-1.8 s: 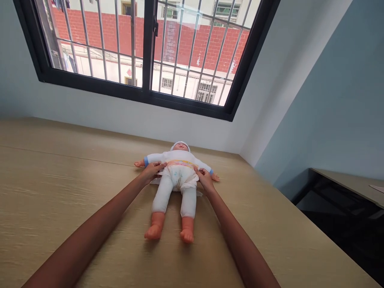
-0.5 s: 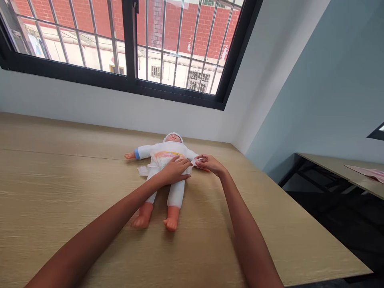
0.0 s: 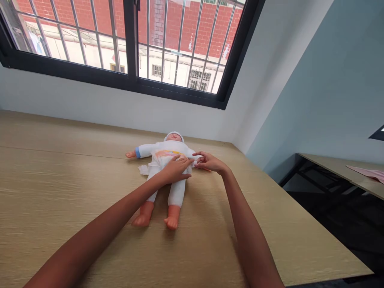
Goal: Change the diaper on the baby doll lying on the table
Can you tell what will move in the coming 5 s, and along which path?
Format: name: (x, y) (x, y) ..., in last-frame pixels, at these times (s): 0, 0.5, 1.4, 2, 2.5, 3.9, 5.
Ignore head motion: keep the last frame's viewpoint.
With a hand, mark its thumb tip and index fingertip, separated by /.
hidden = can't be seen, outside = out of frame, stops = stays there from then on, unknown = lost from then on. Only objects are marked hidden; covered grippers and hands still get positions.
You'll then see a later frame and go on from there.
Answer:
white diaper with orange print: (167, 162) (167, 162) (168, 162) (167, 163) (166, 163) (174, 165) (176, 166)
left hand: (192, 175)/(194, 166) (191, 174)/(191, 165) (193, 177)/(193, 173) (193, 178)/(193, 175) (193, 175)/(190, 165) (151, 151)/(149, 152) (150, 147)/(151, 148)
right hand: (194, 162)/(192, 159) (198, 160)/(197, 160) (190, 153)/(190, 152) (182, 150)/(181, 150) (194, 142)/(192, 143) (151, 159)/(155, 156) (146, 162)/(150, 161)

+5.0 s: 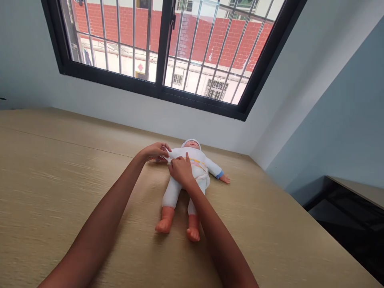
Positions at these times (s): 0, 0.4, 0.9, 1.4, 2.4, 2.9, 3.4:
left hand: (173, 152)/(173, 153) (178, 151)/(179, 151) (187, 160)/(187, 158) (186, 164)/(187, 161) (190, 162)/(190, 160) (188, 163)/(187, 160) (187, 163)/(186, 160)
right hand: (167, 166)/(171, 165) (175, 157)/(179, 156) (186, 156)/(189, 156) (189, 159)/(193, 159) (199, 159)/(200, 159) (196, 166)/(197, 166) (195, 165)/(197, 166)

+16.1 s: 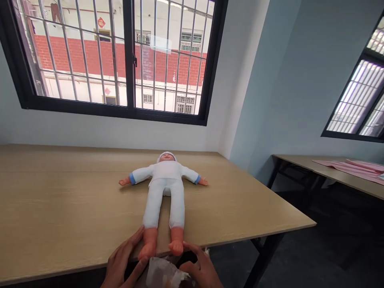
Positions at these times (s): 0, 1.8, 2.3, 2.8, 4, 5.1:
baby doll in white outfit: (166, 182) (167, 182) (166, 180) (163, 168) (165, 156) (166, 181)
white diaper with orange print: (167, 274) (167, 274) (167, 274) (241, 197) (169, 210) (166, 205)

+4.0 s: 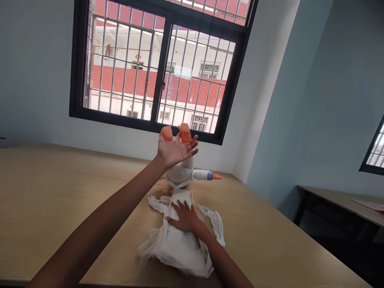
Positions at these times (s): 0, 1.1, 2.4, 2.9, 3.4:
baby doll in white outfit: (181, 170) (180, 197) (180, 198) (180, 195) (180, 195)
left hand: (170, 128)/(185, 130) (170, 231)/(200, 245) (160, 278)/(180, 264) unknown
right hand: (165, 221)/(171, 205) (179, 268)/(175, 251) (225, 248)/(224, 251) (226, 249)/(224, 254) (228, 240)/(223, 236)

